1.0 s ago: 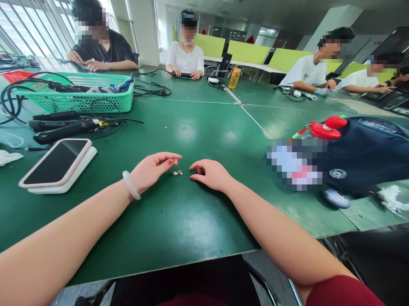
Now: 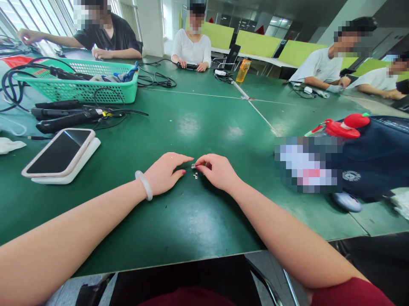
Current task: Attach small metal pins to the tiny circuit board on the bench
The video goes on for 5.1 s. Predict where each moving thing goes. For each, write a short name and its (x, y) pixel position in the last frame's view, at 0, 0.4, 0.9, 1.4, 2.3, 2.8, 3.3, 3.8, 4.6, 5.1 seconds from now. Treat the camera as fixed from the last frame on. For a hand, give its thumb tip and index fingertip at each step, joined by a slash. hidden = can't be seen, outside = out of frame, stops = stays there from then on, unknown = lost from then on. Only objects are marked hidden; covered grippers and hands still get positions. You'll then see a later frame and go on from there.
tiny circuit board: (194, 167) (194, 167) (189, 170) (187, 170) (189, 170) (184, 166) (182, 166) (184, 170) (184, 173) (185, 173)
left hand: (185, 171)/(193, 161) (189, 177)/(194, 159) (187, 170)/(194, 157) (187, 165)/(192, 151) (190, 171)/(193, 152) (187, 170)/(190, 161) (188, 171)/(188, 164) (188, 174)/(191, 168) (192, 182)/(186, 172) (191, 182)/(185, 172)
right hand: (198, 167)/(196, 168) (202, 162)/(199, 164) (197, 170)/(192, 171) (191, 174)/(188, 174) (192, 171)/(192, 171) (200, 170)/(200, 172) (197, 176)/(197, 179) (198, 173)/(198, 177) (190, 171)/(188, 175) (204, 173)/(207, 176)

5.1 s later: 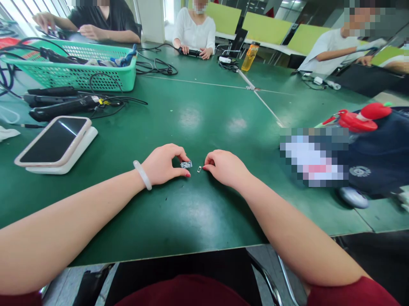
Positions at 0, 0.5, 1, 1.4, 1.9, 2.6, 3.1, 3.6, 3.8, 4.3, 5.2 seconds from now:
tiny circuit board: (186, 165) (185, 166) (184, 165) (176, 152) (182, 155) (185, 160) (184, 154) (184, 157) (185, 158) (185, 160) (186, 165)
small metal pin: (199, 169) (191, 166) hidden hidden hidden (191, 160) hidden hidden hidden hidden hidden
left hand: (192, 174)/(186, 163) (192, 175)/(187, 164) (192, 173)/(186, 163) (182, 157)/(175, 151) (188, 163)/(182, 156) (191, 168)/(186, 158) (190, 162)/(185, 154) (190, 164)/(185, 157) (190, 165)/(185, 157) (190, 167)/(186, 159) (190, 174)/(186, 164)
right hand: (205, 165)/(208, 168) (195, 163)/(192, 168) (190, 164)/(190, 165) (186, 172)/(182, 165) (192, 162)/(193, 164) (190, 162)/(192, 161) (197, 166)/(198, 160) (200, 170)/(200, 168) (205, 167)/(200, 163) (205, 163)/(205, 167) (205, 160)/(204, 164)

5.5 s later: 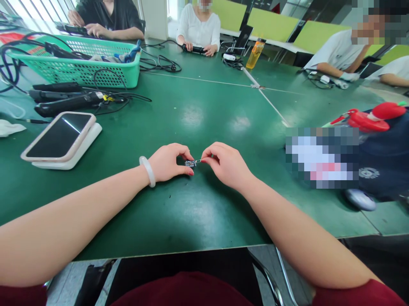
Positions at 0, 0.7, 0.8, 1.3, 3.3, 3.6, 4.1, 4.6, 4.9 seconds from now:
left hand: (195, 172)/(191, 162) (196, 172)/(193, 161) (197, 171)/(193, 160) (196, 167)/(194, 157) (135, 134)/(117, 136) (126, 125)/(123, 127) (156, 129)/(164, 129) (189, 154)/(195, 154) (189, 150)/(196, 150)
right hand: (205, 158)/(204, 162) (200, 160)/(198, 165) (199, 160)/(197, 164) (198, 162)/(198, 159) (213, 147)/(208, 149) (213, 148)/(208, 149) (204, 156)/(201, 154) (198, 163)/(195, 159) (201, 157)/(194, 151)

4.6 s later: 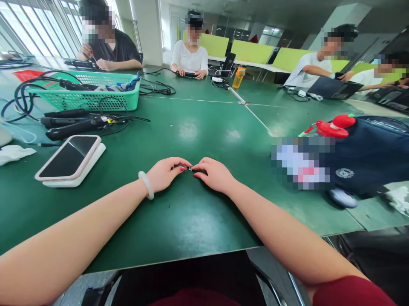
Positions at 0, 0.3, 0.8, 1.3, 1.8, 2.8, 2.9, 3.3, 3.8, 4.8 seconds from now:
tiny circuit board: (189, 168) (187, 169) (186, 168) (185, 168) (189, 171) (186, 173) (186, 175) (186, 172) (186, 173) (188, 178)
left hand: (186, 167)/(191, 166) (185, 162)/(191, 163) (182, 163)/(186, 163) (187, 173)/(191, 165) (190, 176)/(194, 165) (186, 178)/(193, 171) (186, 178)/(193, 174) (188, 175)/(191, 173) (188, 179)/(188, 172) (193, 184)/(186, 176)
right hand: (195, 174)/(191, 171) (197, 168)/(190, 164) (192, 173)/(187, 171) (194, 169)/(192, 171) (193, 172)/(193, 168) (203, 173)/(202, 173) (203, 174)/(204, 175) (202, 174)/(203, 176) (202, 172)/(202, 176) (193, 173)/(192, 177)

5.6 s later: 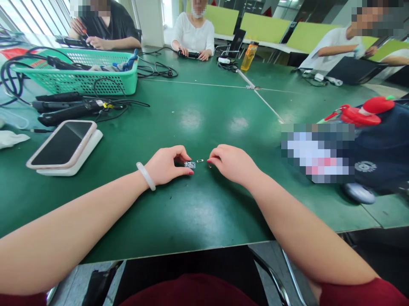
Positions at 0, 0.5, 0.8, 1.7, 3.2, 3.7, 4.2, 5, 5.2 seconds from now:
tiny circuit board: (190, 165) (190, 165) (189, 166) (182, 155) (187, 157) (187, 154) (189, 158) (189, 165) (190, 165)
small metal pin: hidden hidden hidden hidden hidden hidden (202, 162) (193, 164) (195, 165)
left hand: (195, 171)/(187, 162) (194, 172)/(188, 163) (195, 173)/(188, 164) (189, 161)/(181, 155) (194, 159)/(184, 153) (192, 156)/(183, 151) (194, 165)/(186, 156) (197, 174)/(187, 163) (197, 174)/(187, 163)
right hand: (209, 158)/(211, 164) (211, 161)/(210, 165) (198, 164)/(196, 167) (199, 164)/(194, 160) (198, 161)/(191, 155) (199, 167)/(199, 166) (208, 160)/(207, 163) (196, 163)/(196, 166) (198, 161)/(196, 165)

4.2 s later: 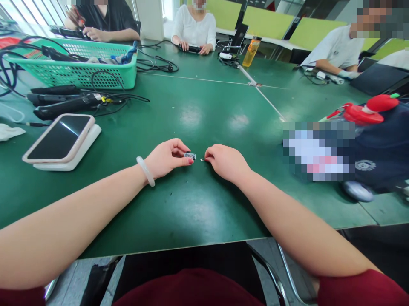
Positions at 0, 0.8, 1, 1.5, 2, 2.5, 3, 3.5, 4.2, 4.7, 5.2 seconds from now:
small metal pin: (203, 160) (194, 161) (195, 163) hidden hidden hidden hidden hidden hidden hidden hidden
left hand: (195, 162)/(187, 154) (198, 171)/(188, 161) (198, 171)/(188, 160) (195, 162)/(190, 154) (197, 160)/(195, 153) (197, 155)/(195, 153) (154, 138)/(161, 138) (131, 137)/(117, 134) (124, 123)/(125, 124) (181, 137)/(187, 140) (183, 147)/(189, 152)
right hand: (208, 158)/(207, 161) (197, 160)/(196, 164) (199, 159)/(197, 162) (196, 161)/(198, 159) (193, 163)/(198, 161) (192, 163)/(198, 162) (199, 153)/(209, 162) (209, 147)/(218, 158) (208, 148)/(217, 158) (199, 157)/(205, 158) (211, 151)/(223, 167)

